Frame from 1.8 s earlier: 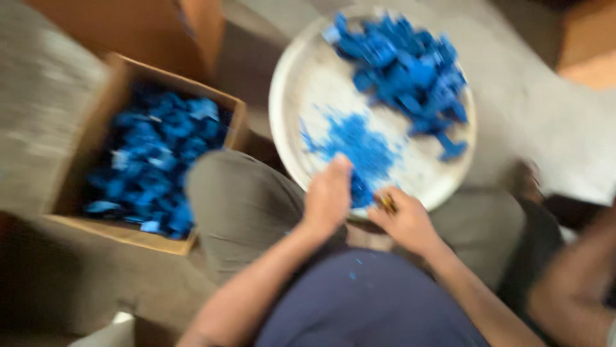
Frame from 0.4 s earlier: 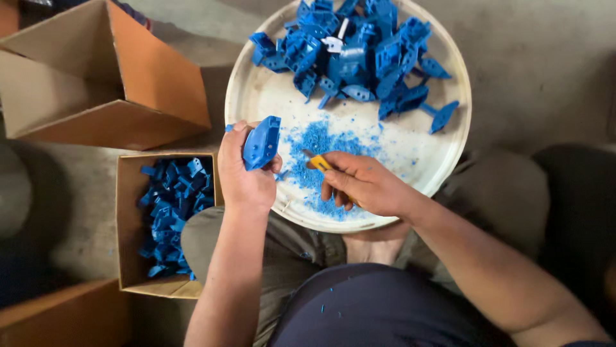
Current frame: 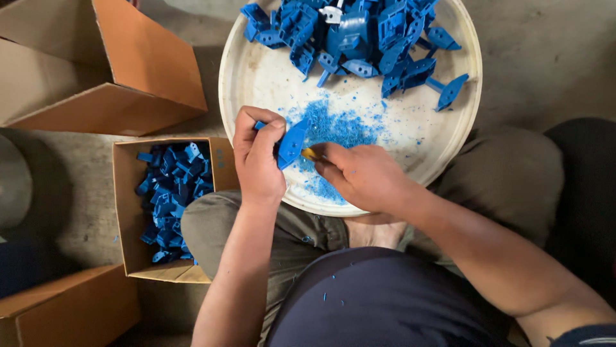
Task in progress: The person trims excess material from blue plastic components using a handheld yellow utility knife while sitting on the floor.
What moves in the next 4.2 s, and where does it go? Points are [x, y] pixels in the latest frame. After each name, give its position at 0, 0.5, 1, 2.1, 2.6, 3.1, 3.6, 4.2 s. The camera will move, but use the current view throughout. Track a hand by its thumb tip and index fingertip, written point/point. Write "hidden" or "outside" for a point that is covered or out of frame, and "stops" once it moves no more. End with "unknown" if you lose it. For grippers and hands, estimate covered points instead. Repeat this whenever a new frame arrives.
yellow utility knife: [310, 153] [309, 170] [311, 167] [309, 166] [309, 173] [321, 156] [315, 169] [316, 163]
blue plastic component: [291, 144] [293, 152] stops
left hand: [275, 125]/[273, 126] [280, 132]/[276, 131] [286, 134]/[281, 132] [278, 137]/[275, 134] [278, 135]/[275, 130] [281, 132]/[277, 139] stops
right hand: [318, 169]/[313, 154] [319, 184]/[308, 170] [318, 184]/[308, 169] [321, 183]/[311, 167] [320, 185]/[319, 175] [329, 171]/[321, 165] [324, 180]/[316, 172] [326, 179]/[317, 163]

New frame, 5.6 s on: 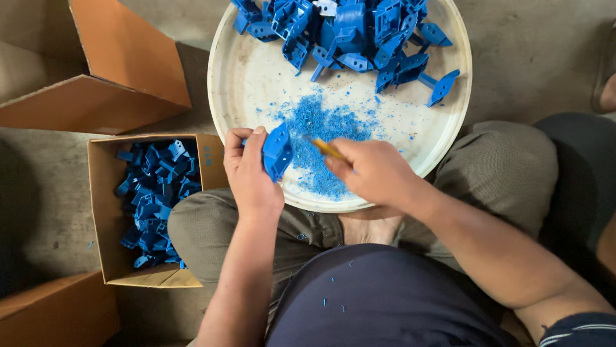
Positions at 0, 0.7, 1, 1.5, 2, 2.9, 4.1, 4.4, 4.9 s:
yellow utility knife: [326, 148] [327, 152] [315, 170] [315, 170] [311, 156] [312, 163] [319, 167] [318, 160] [323, 163]
blue plastic component: [277, 151] [287, 158] [289, 162] [298, 166] [293, 160] [296, 169] stops
left hand: [262, 131]/[259, 139] [318, 184]/[292, 136] [317, 192]/[301, 145] [324, 199]/[313, 148] [332, 172]/[304, 143] [336, 176]/[299, 149] [328, 190]/[302, 153] [331, 180]/[299, 148] [331, 180]/[297, 146]
right hand: [325, 164]/[329, 160] [329, 160]/[321, 147] [322, 179]/[317, 164] [324, 179]/[326, 165] [325, 169]/[320, 153] [324, 173]/[317, 158] [324, 176]/[324, 162] [324, 170]/[323, 156] [331, 165]/[328, 163]

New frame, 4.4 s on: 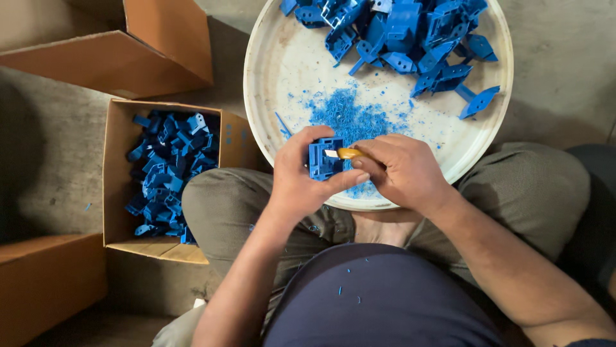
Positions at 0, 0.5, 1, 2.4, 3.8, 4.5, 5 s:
blue plastic component: [325, 159] [328, 160] [330, 162] [328, 166] [331, 166] [327, 158] [337, 163]
left hand: [361, 176]/[333, 137] [362, 176]/[335, 135] [362, 178]/[340, 137] [353, 180]/[342, 144] [353, 180]/[344, 148] [366, 167]/[333, 141] [372, 171]/[338, 140]
right hand: [354, 164]/[355, 149] [362, 160]/[357, 157] [360, 161]/[358, 160] [358, 164]/[358, 165] [356, 167]/[352, 165] [360, 158]/[352, 147] [358, 161]/[354, 162]

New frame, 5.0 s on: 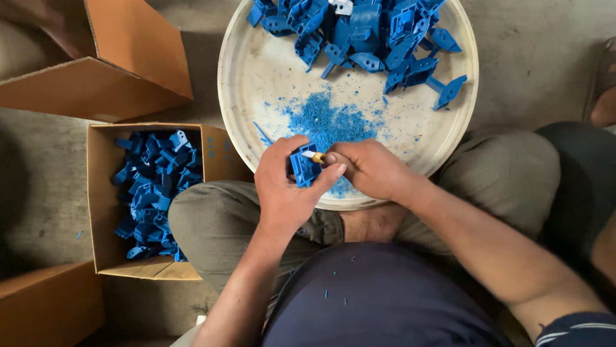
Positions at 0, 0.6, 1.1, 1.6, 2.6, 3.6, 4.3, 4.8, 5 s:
left hand: [340, 169]/[304, 141] [337, 161]/[304, 137] [338, 171]/[304, 142] [338, 172]/[304, 140] [335, 177]/[304, 142] [327, 187]/[315, 146] [327, 194]/[315, 150] [330, 181]/[310, 148] [331, 176]/[307, 144]
right hand: [329, 160]/[326, 161] [330, 159]/[329, 159] [329, 164]/[326, 155] [331, 158]/[328, 151] [335, 166]/[325, 148] [327, 170]/[326, 164] [327, 177]/[329, 160] [324, 176]/[324, 158] [324, 172]/[322, 153]

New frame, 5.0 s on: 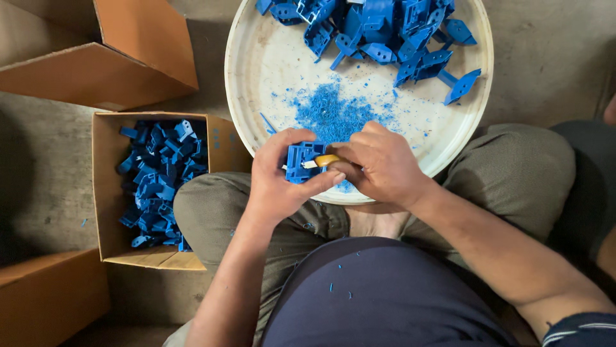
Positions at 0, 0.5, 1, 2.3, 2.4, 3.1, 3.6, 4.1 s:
yellow utility knife: [325, 160] [328, 157] [328, 167] [325, 172] [328, 171] [376, 162] [364, 175] [381, 142]
blue plastic component: [304, 162] [305, 160] [311, 165] [313, 169] [311, 168] [326, 178] [330, 172] [343, 161]
left hand: [339, 176]/[315, 143] [338, 178]/[315, 143] [340, 186]/[322, 146] [338, 191]/[325, 151] [336, 194]/[322, 149] [343, 206]/[340, 156] [345, 187]/[322, 150] [344, 182]/[334, 161]
right hand: [332, 172]/[330, 152] [333, 166]/[330, 153] [336, 173]/[333, 166] [336, 179]/[339, 171] [338, 179]/[340, 169] [354, 183]/[358, 169] [345, 187]/[346, 163] [362, 155]/[362, 150]

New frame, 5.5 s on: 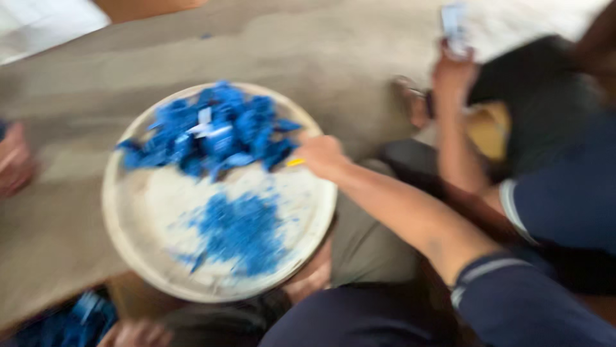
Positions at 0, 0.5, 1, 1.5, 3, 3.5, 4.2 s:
yellow utility knife: [295, 162] [280, 182] [274, 183] [254, 249] [252, 267] [255, 273] [258, 264]
blue plastic component: [282, 150] [270, 219] [247, 246] [247, 270] [249, 282] [250, 281] [241, 280]
right hand: [307, 158]/[306, 155] [277, 200]/[274, 190] [277, 191]/[268, 188] [265, 251]/[252, 247] [257, 311]/[256, 265] [254, 309]/[264, 273] [249, 289]/[254, 268]

